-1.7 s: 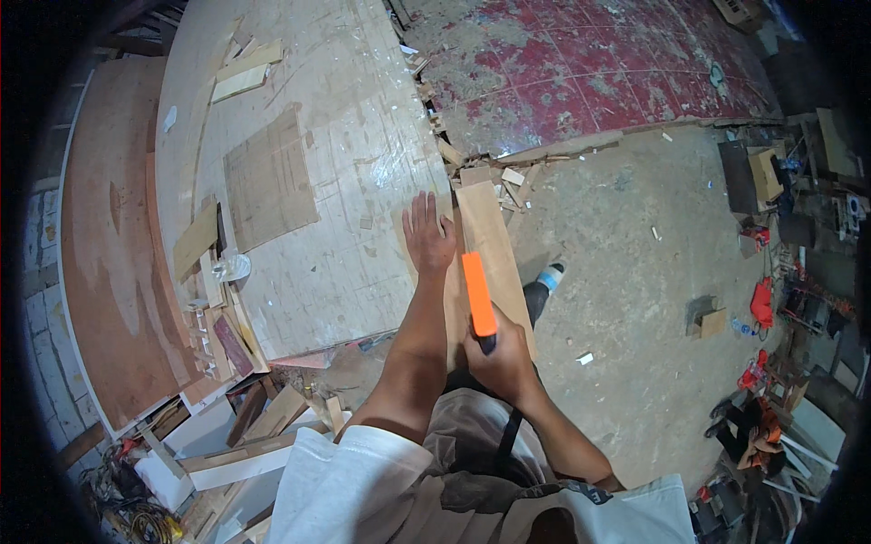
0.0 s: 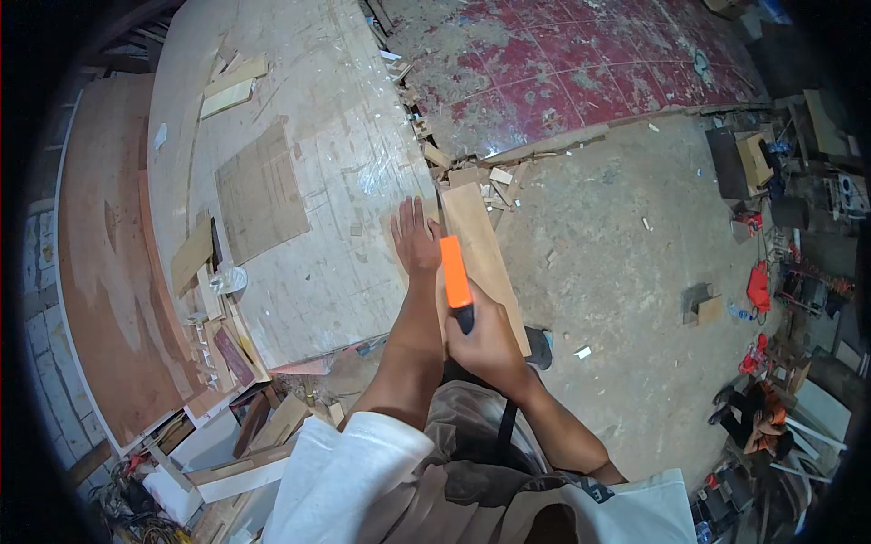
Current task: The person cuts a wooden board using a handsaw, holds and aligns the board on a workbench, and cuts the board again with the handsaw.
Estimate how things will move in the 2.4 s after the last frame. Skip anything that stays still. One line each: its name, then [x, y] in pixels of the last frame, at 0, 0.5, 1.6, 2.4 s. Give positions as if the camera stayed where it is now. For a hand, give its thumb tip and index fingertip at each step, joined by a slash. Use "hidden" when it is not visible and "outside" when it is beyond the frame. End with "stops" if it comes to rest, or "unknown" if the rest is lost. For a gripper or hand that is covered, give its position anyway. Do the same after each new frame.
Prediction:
handsaw with orange and black handle: [455, 269] [453, 246] [472, 294] [468, 240]
right hand: [449, 300]/[447, 282] [448, 278]/[447, 266] [468, 331]/[468, 317] [466, 284]/[471, 276]

